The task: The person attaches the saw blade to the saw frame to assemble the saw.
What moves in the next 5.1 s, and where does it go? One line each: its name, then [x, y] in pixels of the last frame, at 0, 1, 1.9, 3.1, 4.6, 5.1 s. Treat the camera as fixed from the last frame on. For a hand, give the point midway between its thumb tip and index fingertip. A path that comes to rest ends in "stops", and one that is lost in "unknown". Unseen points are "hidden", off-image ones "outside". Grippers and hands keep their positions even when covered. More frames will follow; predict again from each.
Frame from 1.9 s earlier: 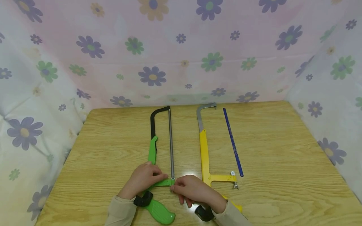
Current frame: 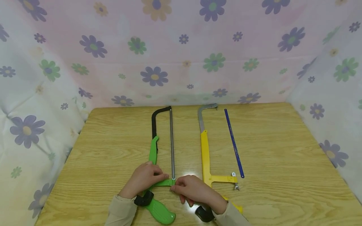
left hand: [169, 180] [169, 180] [170, 180] [171, 175] [213, 167] [228, 172]
right hand: [177, 194] [178, 192] [177, 192] [184, 167] [236, 143] [244, 142]

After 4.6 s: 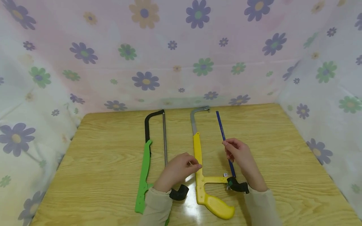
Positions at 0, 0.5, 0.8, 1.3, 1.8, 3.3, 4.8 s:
blue saw blade: [226, 146] [226, 146] [226, 146] [226, 145] [236, 140] [238, 143] [224, 143]
left hand: [204, 168] [220, 172] [225, 177] [227, 182] [225, 181] stops
right hand: [227, 143] [235, 143] [232, 146] [234, 154] [251, 156] [244, 157] [230, 153]

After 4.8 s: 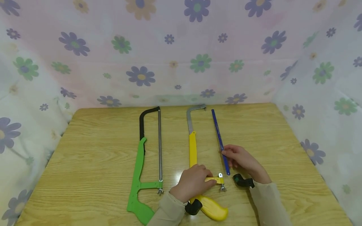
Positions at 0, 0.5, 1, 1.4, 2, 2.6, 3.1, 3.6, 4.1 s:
blue saw blade: [221, 142] [217, 141] [215, 140] stops
right hand: [226, 152] [223, 153] [221, 151] [220, 151] [220, 151] [221, 161] [222, 165] stops

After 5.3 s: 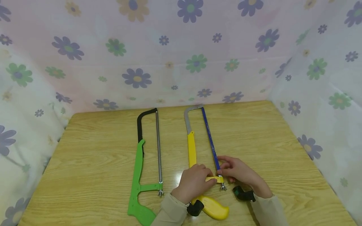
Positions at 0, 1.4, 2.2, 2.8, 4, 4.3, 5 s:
right hand: [221, 165] [222, 162] [230, 171] [228, 185] [226, 188] stops

